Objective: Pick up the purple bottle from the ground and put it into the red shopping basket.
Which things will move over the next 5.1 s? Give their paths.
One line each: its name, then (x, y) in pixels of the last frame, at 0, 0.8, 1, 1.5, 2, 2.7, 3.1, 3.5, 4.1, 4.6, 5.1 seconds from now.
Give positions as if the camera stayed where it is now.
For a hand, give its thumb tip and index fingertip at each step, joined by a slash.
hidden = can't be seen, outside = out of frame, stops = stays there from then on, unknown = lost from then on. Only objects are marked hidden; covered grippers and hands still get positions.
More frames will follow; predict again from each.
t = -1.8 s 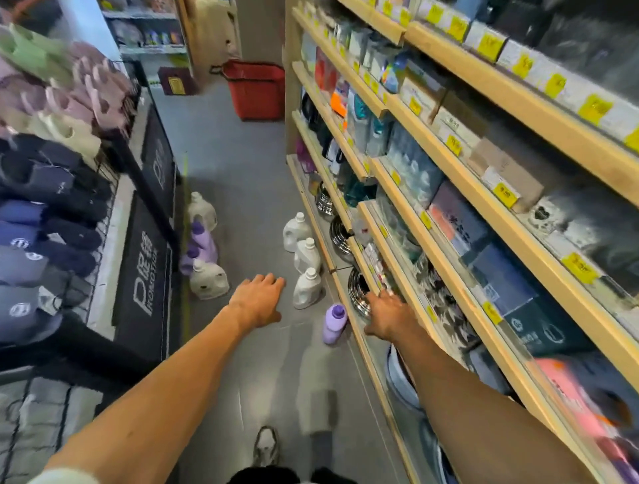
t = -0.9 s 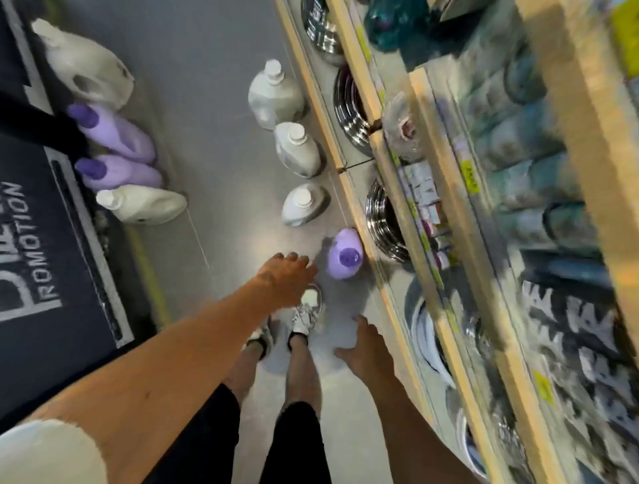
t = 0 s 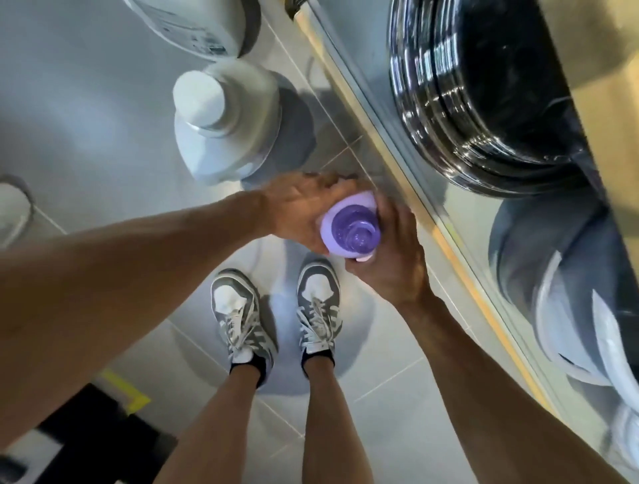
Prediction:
purple detergent bottle: (350, 227) hidden hidden hidden hidden hidden outside outside outside outside outside

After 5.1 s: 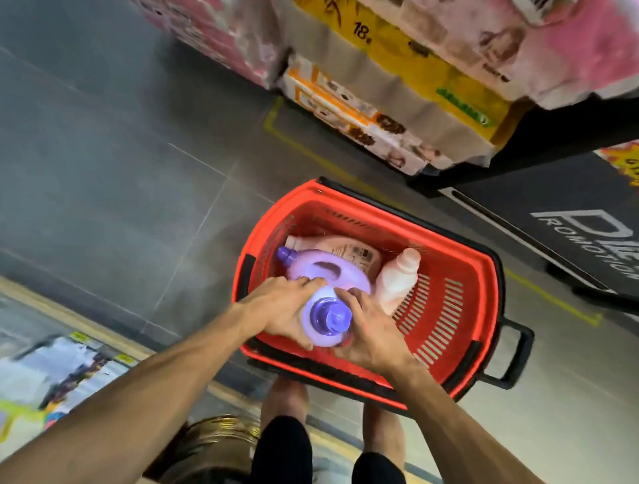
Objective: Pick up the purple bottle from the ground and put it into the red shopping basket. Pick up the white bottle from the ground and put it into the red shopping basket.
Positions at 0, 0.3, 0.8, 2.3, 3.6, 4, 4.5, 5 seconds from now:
purple detergent bottle: (326, 317) (313, 278) (312, 286) stops
left hand: (314, 345)/(323, 280) (293, 276)/(294, 244) (375, 318)/(393, 256) unknown
right hand: (331, 346)/(339, 293) (324, 283)/(339, 256) (460, 367)/(470, 321) outside outside outside outside outside

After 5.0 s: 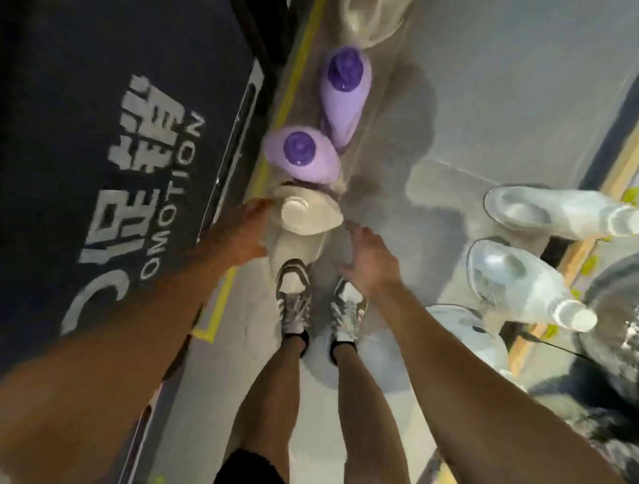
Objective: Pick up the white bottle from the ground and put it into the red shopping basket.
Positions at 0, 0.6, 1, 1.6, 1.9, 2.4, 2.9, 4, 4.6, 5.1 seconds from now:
white detergent bottle: (305, 211) (314, 214) (326, 264) hidden hidden hidden hidden hidden hidden outside
left hand: (267, 255)/(270, 201) (290, 240)/(296, 188) (282, 334)/(269, 203) unknown
right hand: (335, 264)/(347, 224) (321, 242)/(328, 192) (356, 379)/(355, 199) unknown

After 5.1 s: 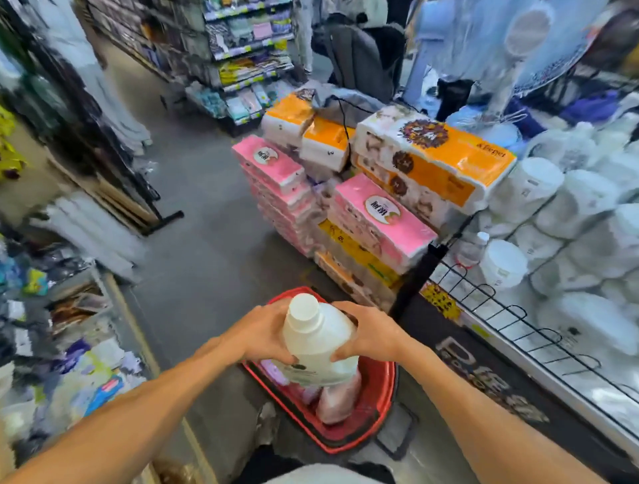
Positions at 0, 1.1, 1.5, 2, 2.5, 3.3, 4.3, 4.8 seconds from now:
white detergent bottle: (318, 342) (314, 349) (322, 349) (341, 342) (341, 342) hidden hidden hidden
left hand: (296, 360)/(314, 309) (296, 361)/(311, 344) (312, 346)/(314, 341) (296, 321)/(303, 306) (326, 232)/(339, 212) outside unknown
right hand: (328, 357)/(326, 304) (308, 368)/(324, 351) (329, 361)/(335, 359) (338, 330)/(344, 322) (364, 259)/(372, 250) outside unknown

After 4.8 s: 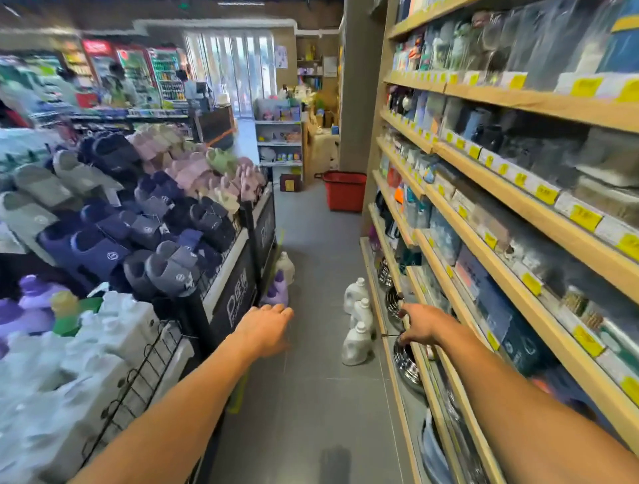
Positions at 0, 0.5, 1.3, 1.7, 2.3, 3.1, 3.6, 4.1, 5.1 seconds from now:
white detergent bottle: (356, 344) (356, 344) (356, 344) (356, 344) (357, 344) (321, 261) (279, 240) (262, 319) outside
left hand: (289, 341)/(287, 315) (306, 287)/(306, 271) (336, 276)/(333, 269) (347, 321)/(344, 315) (357, 345)/(351, 337) (320, 258)/(316, 248) (290, 234)/(272, 226) (272, 301)/(235, 307) outside
right hand: (394, 345)/(399, 315) (368, 287)/(371, 274) (370, 288)/(372, 283) (362, 318)/(364, 310) (357, 334)/(356, 325) (326, 250)/(324, 243) (289, 222)/(278, 217) (260, 286)/(236, 290) outside

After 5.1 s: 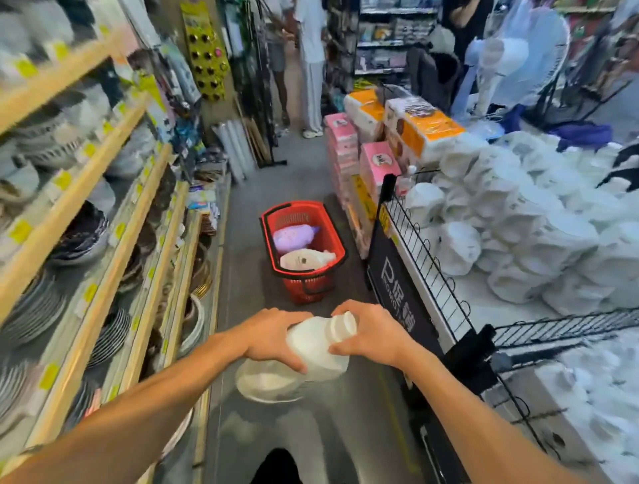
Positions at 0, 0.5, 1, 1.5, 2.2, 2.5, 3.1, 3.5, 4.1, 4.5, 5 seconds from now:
white detergent bottle: (298, 357) (254, 250) (262, 185) (281, 160) (285, 189) (290, 200) (294, 203) (294, 192) (294, 192) hidden hidden
left hand: (309, 370)/(319, 323) (263, 260)/(274, 235) (266, 194)/(280, 182) (279, 168)/(296, 165) (272, 189)/(276, 194) (282, 199)/(298, 200) (294, 196)/(300, 196) (304, 167)/(312, 166) (324, 158)/(339, 157) (308, 221)/(324, 224) (294, 338)/(307, 363)
right hand: (331, 349)/(334, 318) (277, 244)/(281, 228) (278, 182)/(285, 174) (290, 163)/(301, 160) (284, 179)/(296, 181) (290, 198)/(300, 200) (299, 205)/(309, 209) (310, 175)/(320, 177) (317, 172)/(330, 173) (273, 244)/(280, 253) (213, 368)/(206, 400)

